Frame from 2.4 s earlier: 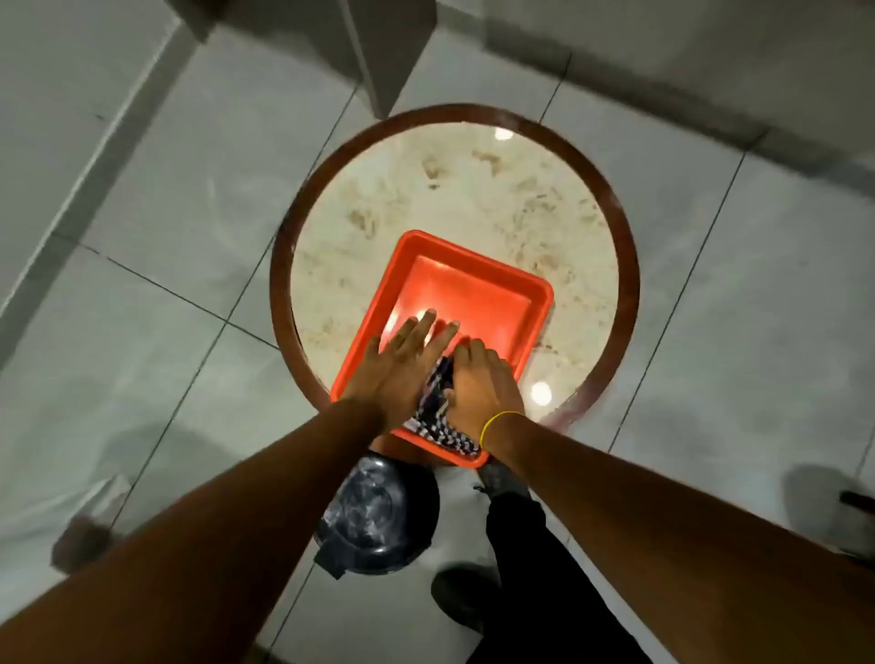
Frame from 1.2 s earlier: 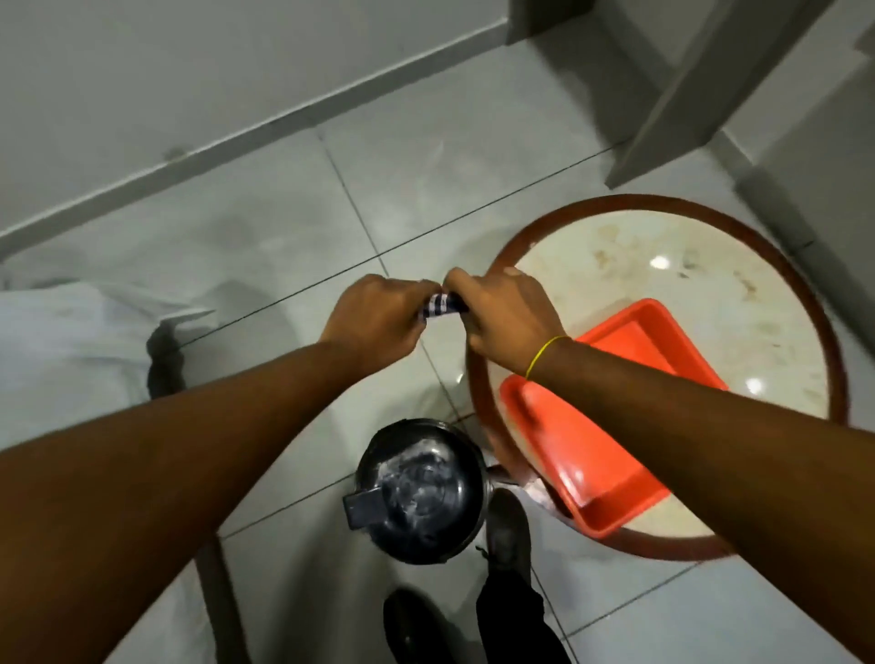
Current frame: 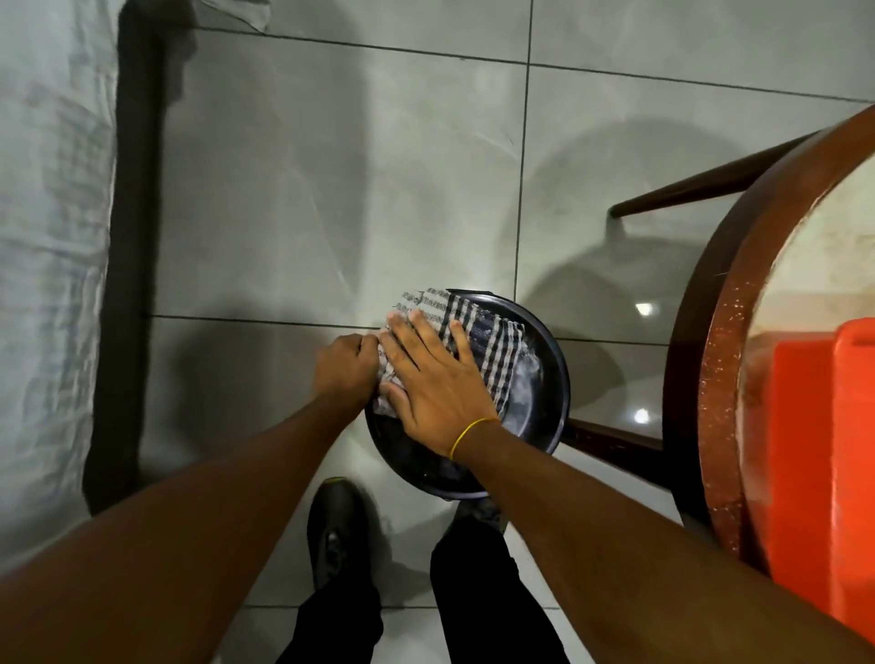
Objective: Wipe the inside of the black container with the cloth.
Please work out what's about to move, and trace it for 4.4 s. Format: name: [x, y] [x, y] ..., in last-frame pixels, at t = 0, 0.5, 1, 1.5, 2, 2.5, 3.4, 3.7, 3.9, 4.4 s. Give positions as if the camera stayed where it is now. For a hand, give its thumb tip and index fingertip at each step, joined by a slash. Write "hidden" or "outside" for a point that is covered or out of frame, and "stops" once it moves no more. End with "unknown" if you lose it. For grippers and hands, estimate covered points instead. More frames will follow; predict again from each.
blue and white checkered cloth: [462, 350] [533, 369] [543, 412] [516, 399] [455, 331] [459, 375] [444, 383] [443, 372] [443, 364] [460, 392]
round black container with handle: [469, 394] [473, 395] [472, 401] [477, 401] [418, 355] stops
left hand: [370, 333]/[374, 364] [366, 348]/[364, 376] [362, 351]/[365, 382] [449, 364]/[443, 318] [371, 354]/[328, 335] [369, 354]/[325, 338] [381, 275]/[370, 262] [383, 273]/[372, 264] [382, 274]/[373, 265] [380, 274]/[365, 263]
right hand: [388, 377]/[389, 326] [495, 328]/[535, 307] [534, 368]/[576, 389] [468, 418]/[502, 358] [419, 360]/[406, 298] [414, 361]/[464, 324] [401, 443]/[384, 392] [391, 422]/[384, 368] [381, 396]/[387, 342] [397, 353]/[458, 334]

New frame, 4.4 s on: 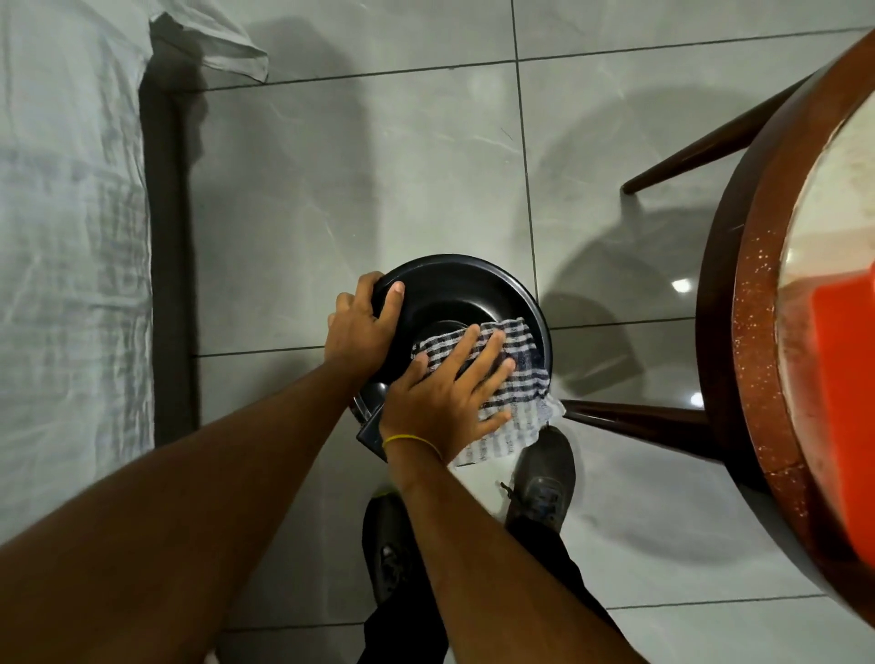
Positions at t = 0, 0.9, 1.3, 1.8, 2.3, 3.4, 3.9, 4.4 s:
blue and white checkered cloth: [489, 389] [472, 341] [464, 328] [516, 325] [470, 398] [441, 350] [461, 320] [481, 290]
round black container with handle: [451, 357] [451, 359] [447, 360] [449, 360] [451, 358] [444, 338] [450, 343] [449, 336]
left hand: [396, 284]/[382, 277] [400, 285]/[389, 274] [398, 286]/[389, 278] [393, 283]/[384, 292] [391, 282]/[381, 286] [360, 405]/[395, 417] [359, 408]/[389, 414] [352, 409]/[368, 420]
right hand: [422, 359]/[480, 332] [426, 390]/[424, 330] [449, 397]/[405, 353] [451, 328]/[482, 274] [408, 366]/[479, 352] [399, 381]/[386, 328] unknown

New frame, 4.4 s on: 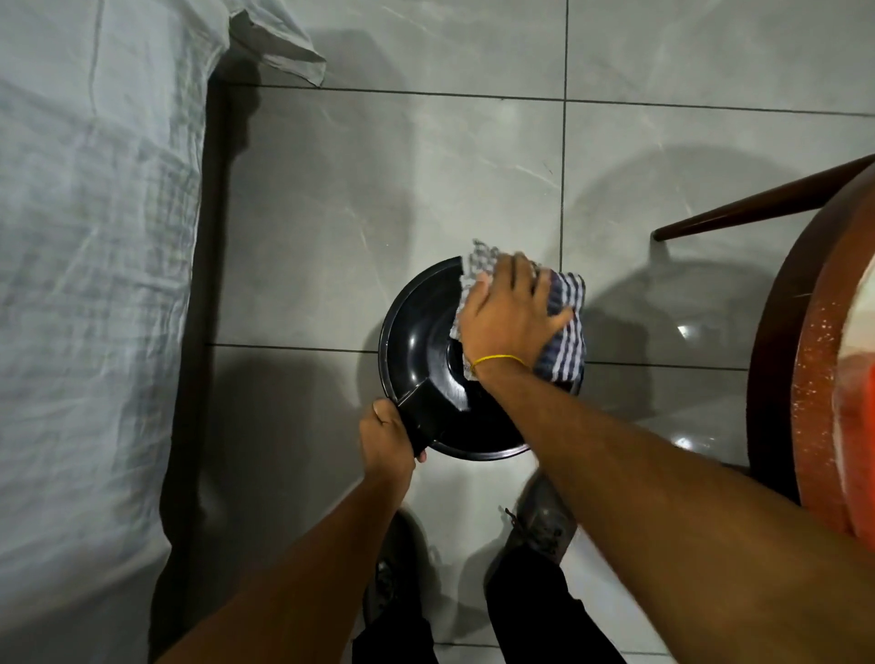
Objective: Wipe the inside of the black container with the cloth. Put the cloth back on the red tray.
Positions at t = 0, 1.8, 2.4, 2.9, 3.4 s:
blue and white checkered cloth: [524, 318] [493, 419] [481, 470] [577, 444] hidden
round black container with handle: [480, 357] [500, 392] stops
left hand: [380, 419]/[394, 433] [387, 431]/[407, 449] [499, 422]/[521, 379] [559, 441]/[580, 408] outside
right hand: [487, 279]/[508, 258] [494, 390]/[498, 410] [509, 445]/[528, 410] [610, 479]/[613, 442] unknown

